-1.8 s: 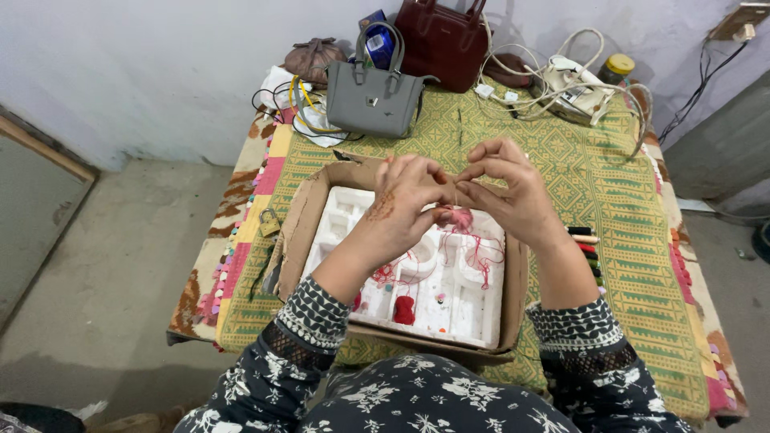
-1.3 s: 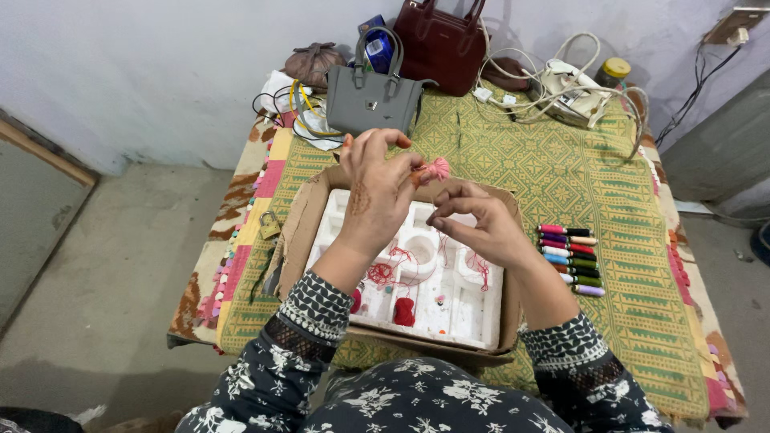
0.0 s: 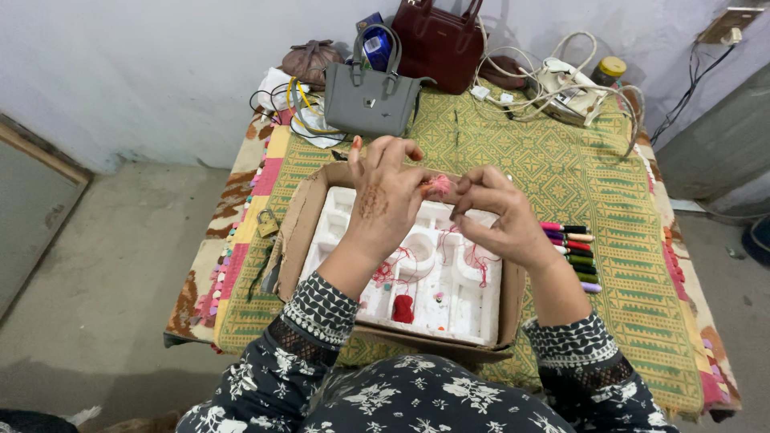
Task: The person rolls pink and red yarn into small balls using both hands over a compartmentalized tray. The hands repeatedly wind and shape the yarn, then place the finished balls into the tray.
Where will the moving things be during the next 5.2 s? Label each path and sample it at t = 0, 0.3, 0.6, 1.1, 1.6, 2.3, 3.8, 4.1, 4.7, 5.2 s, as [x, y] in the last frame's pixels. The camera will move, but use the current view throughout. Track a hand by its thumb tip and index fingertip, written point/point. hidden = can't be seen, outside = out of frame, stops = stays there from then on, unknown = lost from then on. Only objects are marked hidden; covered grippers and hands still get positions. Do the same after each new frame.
small pink yarn bundle: [438, 185] [449, 215] [458, 202] [441, 199] [466, 203] [450, 217] [460, 188] [453, 191] [480, 208] [465, 189]
left hand: [428, 186]/[428, 180] [447, 217]/[445, 208] [450, 203]/[443, 195] [445, 199]/[437, 199] [456, 203]/[449, 194] [447, 217]/[442, 209] [451, 189]/[445, 182] [456, 195]/[452, 187] [471, 207]/[464, 200] [456, 191]/[456, 187]
right hand: [460, 224]/[458, 216] [463, 196]/[464, 184] [447, 212]/[443, 200] [469, 208]/[468, 198] [459, 208]/[458, 188] [467, 206]/[468, 194] [458, 231]/[456, 220] [471, 223]/[472, 215] [465, 217]/[463, 201] [486, 215]/[488, 204]

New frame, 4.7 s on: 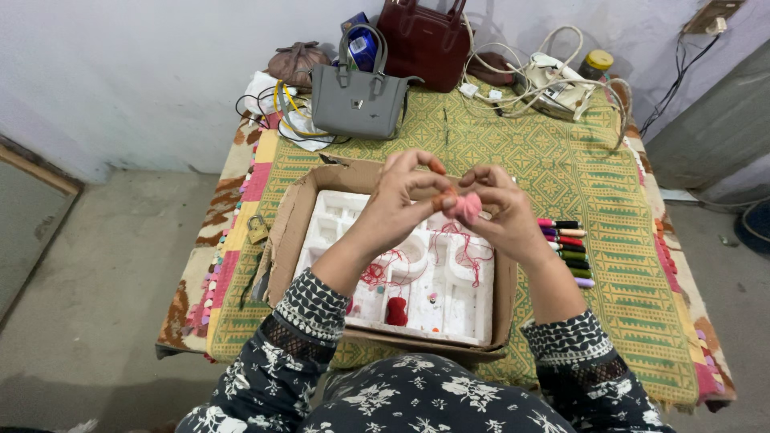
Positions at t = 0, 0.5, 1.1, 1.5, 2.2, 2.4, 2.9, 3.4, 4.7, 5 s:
small pink yarn bundle: [466, 207] [450, 189] [470, 194] [454, 178] [460, 174] [451, 176] [474, 207] [444, 168] [447, 221] [458, 209]
left hand: [456, 206]/[450, 199] [441, 191]/[441, 187] [460, 193]/[454, 184] [449, 184]/[444, 177] [451, 178]/[445, 169] [452, 178]/[442, 174] [461, 208]/[461, 198] [438, 172]/[434, 165] [442, 219]/[438, 211] [449, 207]/[444, 201]
right hand: [452, 216]/[449, 201] [472, 214]/[474, 203] [459, 220]/[459, 199] [474, 211]/[477, 200] [458, 224]/[461, 216] [469, 217]/[475, 212] [465, 206]/[468, 188] [462, 226]/[465, 218] [463, 198]/[470, 190] [456, 210]/[459, 196]

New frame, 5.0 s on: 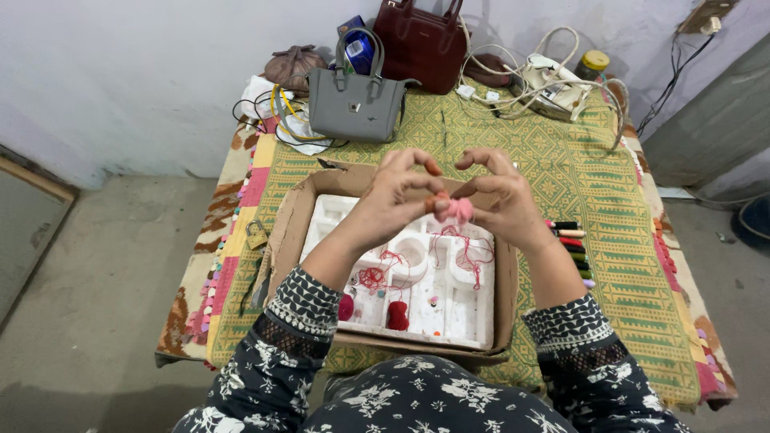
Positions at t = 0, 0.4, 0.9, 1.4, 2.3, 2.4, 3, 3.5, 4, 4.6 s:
small pink yarn bundle: [456, 210] [428, 179] [462, 216] [427, 178] [433, 179] [429, 183] [457, 201] [426, 186] [447, 210] [403, 195]
left hand: [447, 208]/[442, 203] [423, 179]/[419, 175] [450, 216]/[448, 208] [427, 179]/[421, 174] [428, 181]/[421, 175] [428, 184]/[421, 182] [446, 201]/[441, 195] [423, 188]/[416, 184] [437, 211]/[431, 203] [400, 196]/[398, 189]
right hand: [454, 211]/[456, 197] [456, 218]/[460, 211] [457, 217]/[457, 197] [459, 213]/[461, 205] [450, 222]/[451, 215] [457, 219]/[457, 209] [450, 210]/[447, 191] [450, 212]/[453, 202] [441, 213]/[440, 197] [427, 221]/[429, 212]

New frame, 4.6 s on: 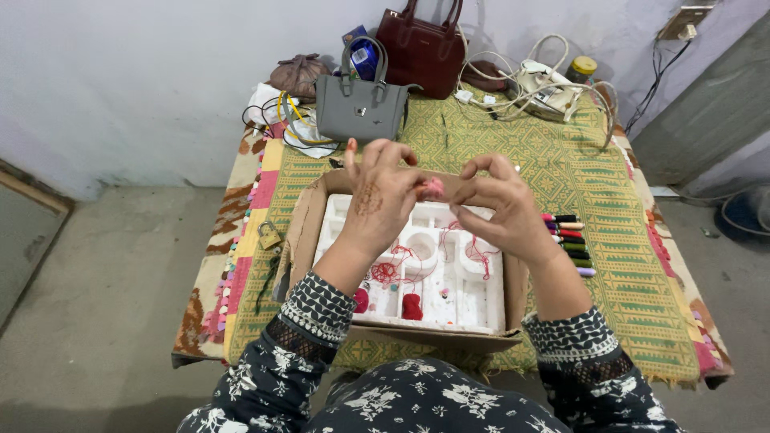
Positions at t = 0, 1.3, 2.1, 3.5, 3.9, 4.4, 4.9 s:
small pink yarn bundle: [432, 188] [357, 245] [322, 197] [300, 234] [308, 237] [348, 244] [369, 245]
left hand: [429, 189]/[427, 183] [401, 237]/[403, 228] [385, 199]/[379, 191] [374, 242]/[372, 232] [382, 245]/[371, 240] [399, 252]/[403, 238] [406, 247]/[406, 239]
right hand: [456, 213]/[458, 204] [417, 234]/[415, 228] [411, 234]/[415, 226] [385, 259]/[390, 217] [390, 244]/[394, 228] [406, 249]/[411, 239] [413, 250]/[419, 247]

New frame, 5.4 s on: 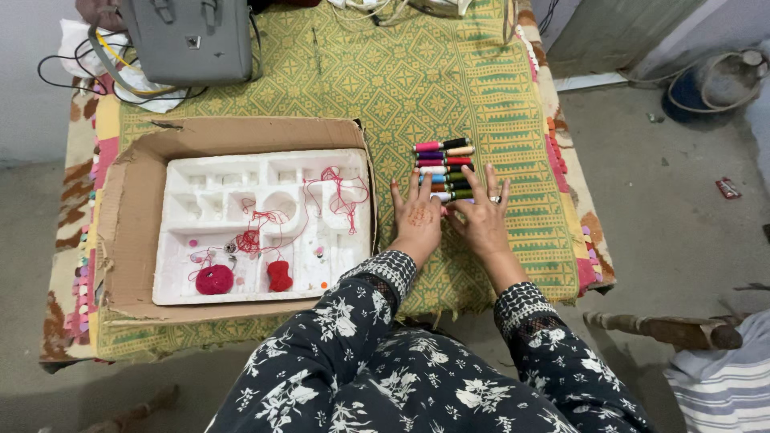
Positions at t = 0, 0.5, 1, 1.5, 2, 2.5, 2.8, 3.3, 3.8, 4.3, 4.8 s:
small pink yarn bundle: [444, 210] [435, 198] [565, 217] stops
red yarn bundle: [279, 275] [279, 275] [279, 275] [279, 275] [279, 275] [279, 275] [279, 275] [279, 275] [279, 275] [279, 275] [421, 262]
left hand: [440, 213]/[433, 204] [426, 205]/[420, 173] [427, 199]/[418, 162] [447, 196]/[440, 152] [467, 184]/[475, 140] [453, 184]/[453, 138] [422, 181]/[425, 140] [395, 193]/[395, 153] [384, 202]/[385, 159] [383, 203]/[385, 167] [384, 212]/[385, 174]
right hand: [448, 214]/[454, 211] [440, 201]/[444, 195] [437, 203]/[449, 161] [444, 200]/[464, 150] [475, 186]/[505, 130] [460, 194]/[483, 135] [450, 201]/[465, 148] [434, 227]/[448, 210] [436, 247]/[449, 235] [431, 264]/[450, 247] [437, 265]/[451, 247]

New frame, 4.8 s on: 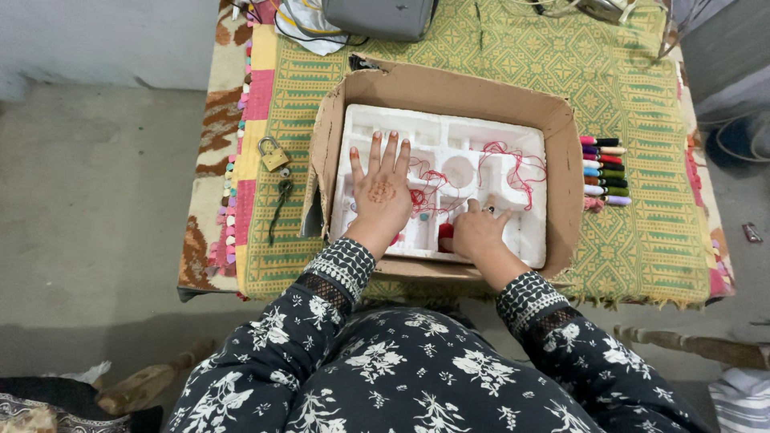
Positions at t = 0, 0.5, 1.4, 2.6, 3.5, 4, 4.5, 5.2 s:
red yarn bundle: [446, 237] [473, 224] [462, 174] [596, 35] [623, 71] [643, 32] [610, 6] [653, 46]
left hand: [399, 183]/[403, 142] [397, 191]/[399, 150] [438, 193]/[455, 153] [479, 109]/[473, 100] [493, 157]/[484, 144] [503, 130]/[498, 114] [478, 107]/[458, 100] [504, 150]/[497, 129]
right hand: [447, 243]/[464, 225] [480, 232]/[486, 219] [466, 191]/[469, 167] [484, 161]/[477, 153] [509, 116]/[507, 101] [496, 127]/[492, 111] [501, 137]/[504, 127] [508, 106]/[502, 95]

